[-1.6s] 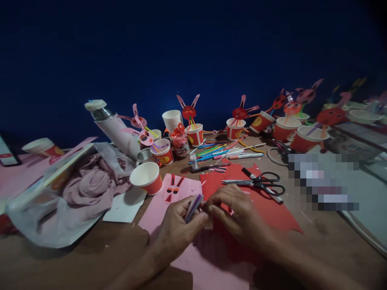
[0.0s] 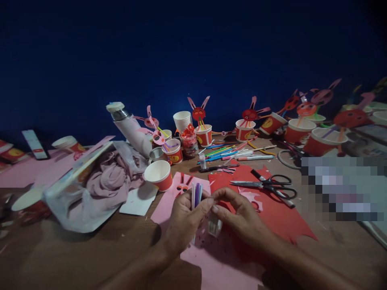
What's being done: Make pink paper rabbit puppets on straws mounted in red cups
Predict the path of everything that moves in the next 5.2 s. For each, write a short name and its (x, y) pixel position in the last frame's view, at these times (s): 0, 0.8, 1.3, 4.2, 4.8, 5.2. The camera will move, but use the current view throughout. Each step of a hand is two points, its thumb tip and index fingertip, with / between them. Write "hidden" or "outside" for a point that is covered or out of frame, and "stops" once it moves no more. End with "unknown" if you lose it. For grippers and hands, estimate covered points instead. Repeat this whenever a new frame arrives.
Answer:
bundle of purple, pink and pale blue straws: (196, 206) (199, 224) (200, 240) hidden (208, 203) (207, 201)
roll of clear tape: (214, 223) (234, 214) (231, 204) (234, 213) (232, 212) (231, 211)
left hand: (212, 197)/(210, 203) (207, 198)/(206, 220) (213, 211)/(217, 219) unknown
right hand: (213, 206)/(212, 204) (223, 193)/(221, 204) (232, 190)/(231, 200) (220, 206)/(219, 218) (218, 206)/(214, 213) (219, 204)/(213, 202)

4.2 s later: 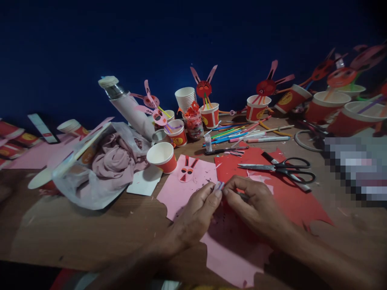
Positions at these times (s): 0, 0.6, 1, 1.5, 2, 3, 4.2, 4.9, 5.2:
bundle of purple, pink and pale blue straws: hidden (214, 186) (213, 184) (211, 194) (207, 225) hidden (218, 183) (206, 211) (205, 211)
roll of clear tape: (243, 197) (241, 196) (241, 195) (240, 194) (240, 193) hidden (233, 185) (235, 188) (235, 189)
right hand: (227, 189)/(227, 201) (226, 190)/(221, 196) (227, 188)/(220, 185) (227, 187)/(222, 190) (229, 197)/(223, 191) (235, 231)/(228, 235) (229, 187)/(223, 173) (224, 190)/(222, 177) (223, 193)/(222, 178)

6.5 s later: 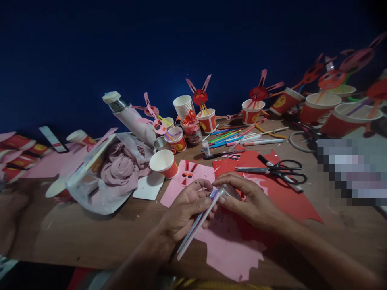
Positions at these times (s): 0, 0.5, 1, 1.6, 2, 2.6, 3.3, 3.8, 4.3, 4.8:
bundle of purple, pink and pale blue straws: (198, 224) (196, 228) (201, 220) (209, 198) (200, 218) (201, 223) (201, 225) (201, 230) (209, 205) (211, 193)
roll of clear tape: (229, 194) (227, 199) (230, 197) (227, 194) (230, 194) (226, 194) (224, 196) (224, 200) (226, 192) (229, 190)
left hand: (214, 201)/(210, 189) (213, 209)/(217, 194) (218, 201)/(216, 200) (211, 194)/(217, 192) (213, 196)/(216, 202) (215, 201)/(214, 204) (213, 201)/(213, 209) (216, 203)/(218, 217) (216, 203)/(219, 193) (213, 193)/(219, 182)
right hand: (218, 197)/(212, 188) (218, 207)/(210, 196) (220, 202)/(219, 199) (218, 198)/(213, 187) (223, 196)/(216, 192) (220, 197)/(214, 194) (220, 201)/(213, 195) (220, 208)/(211, 198) (221, 195)/(216, 190) (222, 198)/(217, 175)

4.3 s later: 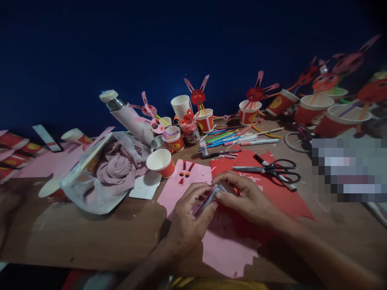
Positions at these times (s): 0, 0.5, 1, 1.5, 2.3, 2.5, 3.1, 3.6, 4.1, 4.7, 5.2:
bundle of purple, pink and pale blue straws: (205, 203) (206, 191) (204, 185) (203, 185) (199, 214) (201, 213) (199, 213) (208, 203) (206, 197) (204, 190) (206, 192)
left hand: (212, 201)/(214, 191) (209, 191)/(215, 180) (204, 187)/(210, 179) (204, 186)/(210, 182) (212, 187)/(211, 187) (214, 189)/(213, 190) (211, 190)/(211, 185) (214, 192)/(209, 190) (208, 196)/(216, 183) (203, 190)/(211, 180) (207, 191)/(213, 183)
right hand: (216, 194)/(211, 188) (217, 196)/(212, 174) (218, 198)/(213, 180) (218, 192)/(214, 185) (218, 194)/(214, 182) (219, 195)/(214, 183) (217, 193)/(213, 183) (220, 196)/(213, 187) (218, 192)/(213, 182) (215, 199)/(210, 183) (216, 199)/(213, 191)

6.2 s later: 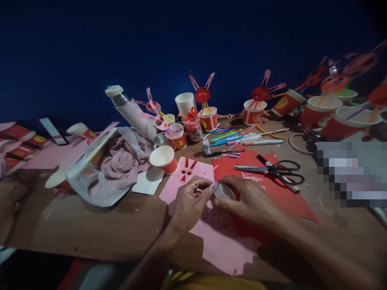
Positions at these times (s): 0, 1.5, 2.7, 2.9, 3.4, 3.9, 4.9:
bundle of purple, pink and pale blue straws: (212, 189) (204, 218) (197, 221) (199, 219) (206, 223) (212, 226) (213, 200)
roll of clear tape: (224, 193) (228, 195) (220, 200) (222, 199) (221, 194) (219, 189) (206, 170)
left hand: (214, 188)/(215, 187) (218, 187)/(213, 189) (211, 188)/(210, 191) (214, 188)/(214, 190) (220, 195)/(216, 191) (212, 186)/(207, 185) (196, 171)/(198, 170)
right hand: (218, 199)/(218, 190) (220, 200)/(227, 199) (219, 195)/(215, 191) (221, 194)/(217, 194) (221, 192)/(220, 196) (221, 182)/(218, 186) (282, 172)/(273, 164)

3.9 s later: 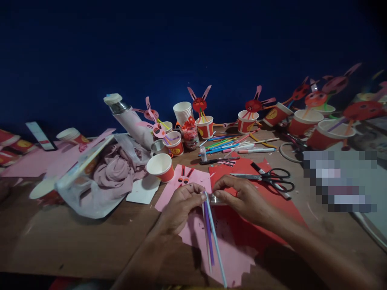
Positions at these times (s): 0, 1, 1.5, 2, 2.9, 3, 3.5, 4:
bundle of purple, pink and pale blue straws: (210, 235) (211, 209) (210, 207) (211, 204) (217, 206) (217, 206) (217, 207) (220, 213)
roll of clear tape: (217, 198) (204, 179) (202, 177) (205, 176) (207, 176) (207, 176) (207, 177) (212, 181)
black-handled scissors: (263, 178) (263, 179) hidden hidden (230, 207) (230, 207) (231, 208) (232, 211)
left hand: (210, 194)/(205, 194) (194, 179)/(196, 179) (192, 181)/(191, 179) (192, 182)/(191, 178) (195, 183)/(196, 179) (195, 183)/(196, 179) (197, 182)/(197, 179) (200, 184)/(200, 181)
right hand: (219, 191)/(216, 195) (275, 180)/(266, 172) unknown

